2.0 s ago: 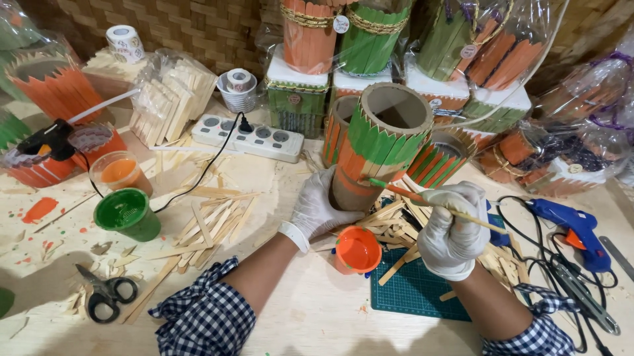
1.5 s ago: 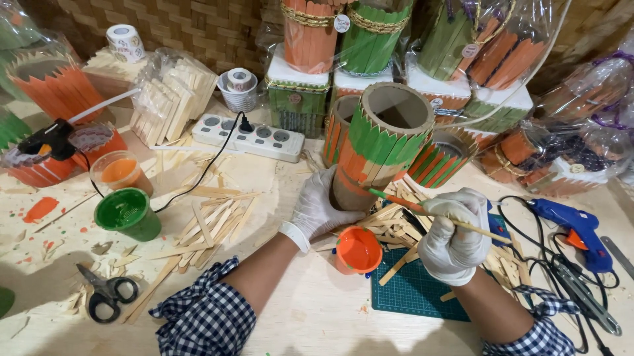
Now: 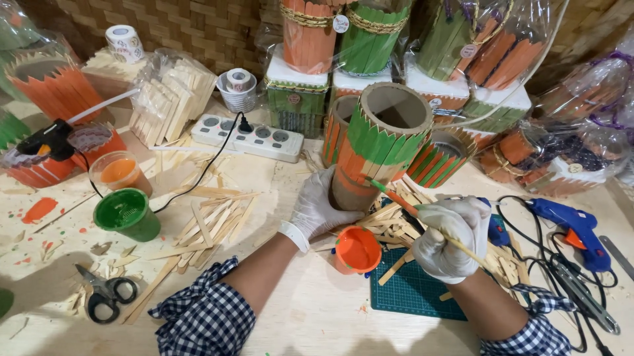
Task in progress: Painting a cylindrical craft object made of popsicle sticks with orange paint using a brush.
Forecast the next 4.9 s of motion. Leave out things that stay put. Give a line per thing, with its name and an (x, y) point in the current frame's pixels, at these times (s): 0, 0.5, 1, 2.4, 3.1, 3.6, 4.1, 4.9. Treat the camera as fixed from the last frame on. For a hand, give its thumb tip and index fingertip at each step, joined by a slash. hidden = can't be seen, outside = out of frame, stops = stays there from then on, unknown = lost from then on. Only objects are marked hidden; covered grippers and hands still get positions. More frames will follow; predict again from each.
paintbrush with orange and green stained handle: (429, 222) (427, 222) (427, 222) (418, 234) (419, 235) (412, 236) (413, 247) (412, 237)
right hand: (426, 235)/(421, 218) (427, 241)/(417, 217) (424, 238)/(417, 218) (421, 252)/(420, 235) (415, 257)/(416, 240) (409, 255)/(411, 239) (407, 262)/(407, 249) (409, 256)/(411, 242)

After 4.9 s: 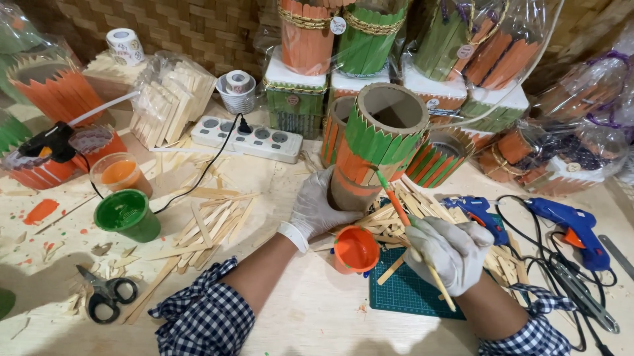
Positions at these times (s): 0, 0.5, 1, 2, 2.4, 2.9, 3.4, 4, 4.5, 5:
paintbrush with orange and green stained handle: (412, 236) (420, 234) (412, 237) (411, 228) (431, 237) (445, 211) (436, 234) (425, 235) stops
left hand: (374, 215)/(354, 177) (374, 216)/(354, 175) (367, 210)/(354, 173) (365, 212)/(354, 173) (366, 213)/(357, 170) (367, 218)/(345, 169) (371, 220)/(348, 169) (370, 219)/(350, 170) (371, 218)/(346, 166) (367, 218)/(347, 171)
right hand: (409, 256)/(411, 241) (420, 249)/(415, 232) (417, 235)/(422, 221) (422, 220)/(412, 221) (444, 234)/(443, 227) (449, 216)/(443, 205) (434, 234)/(427, 223) (423, 249)/(418, 233) (419, 247)/(415, 234) (424, 242)/(421, 232)

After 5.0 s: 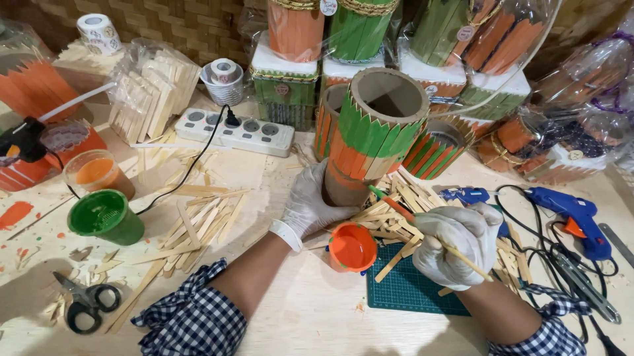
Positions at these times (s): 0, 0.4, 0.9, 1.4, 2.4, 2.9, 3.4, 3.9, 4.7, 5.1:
paintbrush with orange and green stained handle: (425, 229) (422, 228) (422, 233) (420, 233) (423, 235) (426, 238) (456, 255) (409, 243) (387, 226) (408, 234)
right hand: (425, 238)/(421, 227) (420, 246)/(416, 227) (427, 246)/(419, 230) (424, 244)/(424, 238) (428, 247)/(424, 236) (433, 247)/(429, 240) (464, 266)/(454, 260) (415, 239)/(414, 230) (392, 218)/(389, 220) (417, 230)/(424, 223)

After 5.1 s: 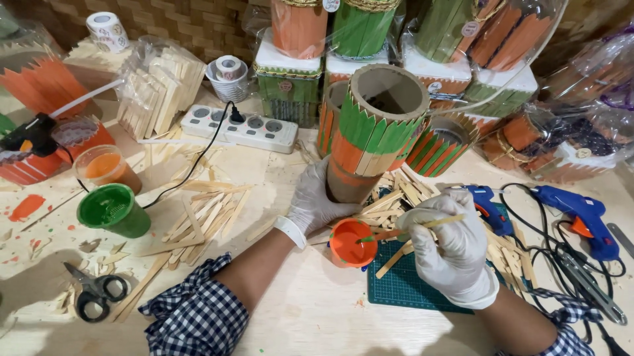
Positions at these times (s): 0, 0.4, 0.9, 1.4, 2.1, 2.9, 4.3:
paintbrush with orange and green stained handle: (408, 230) (450, 210) (469, 199) (433, 217) (423, 227) (414, 226) (409, 229)
right hand: (417, 227)/(423, 219) (472, 207)/(478, 204) (489, 199)/(505, 201) (448, 219)/(444, 219) (421, 242)/(417, 224) (407, 240)/(410, 224) (467, 227)/(467, 242)

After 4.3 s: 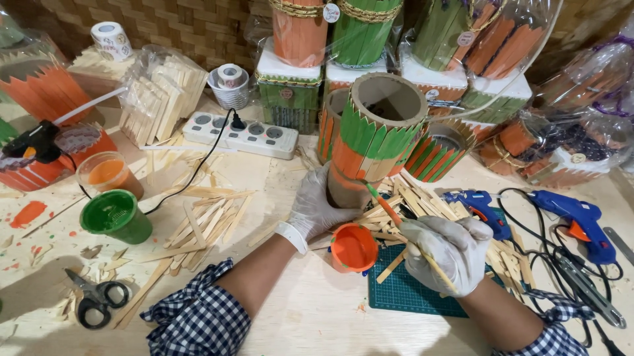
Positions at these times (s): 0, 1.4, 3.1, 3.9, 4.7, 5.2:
paintbrush with orange and green stained handle: (408, 233) (409, 245) (404, 241) (406, 245) (409, 253) (408, 247)
right hand: (465, 231)/(466, 245) (410, 255)/(406, 235) (406, 259)/(408, 244) (408, 262)/(407, 243) (427, 267)/(424, 253) (446, 246)/(429, 220)

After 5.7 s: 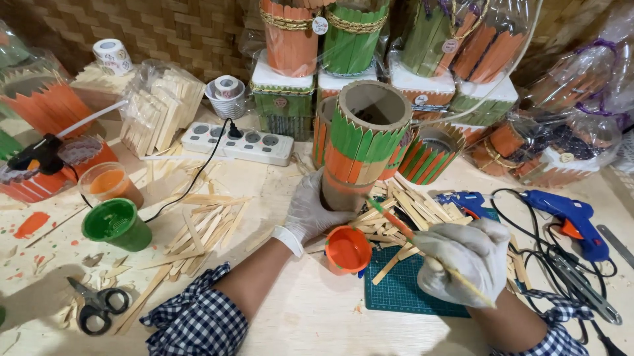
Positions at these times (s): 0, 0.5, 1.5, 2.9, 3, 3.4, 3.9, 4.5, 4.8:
paintbrush with orange and green stained handle: (429, 249) (405, 246) (423, 237) (389, 239) (386, 236) (379, 232) (380, 230) (448, 232) (440, 225)
right hand: (427, 253)/(422, 242) (412, 247)/(410, 246) (431, 240)/(420, 227) (397, 236)/(388, 242) (393, 232)/(381, 236) (378, 228)/(377, 229) (381, 227)/(379, 228) (462, 233)/(461, 226) (452, 228)/(449, 224)

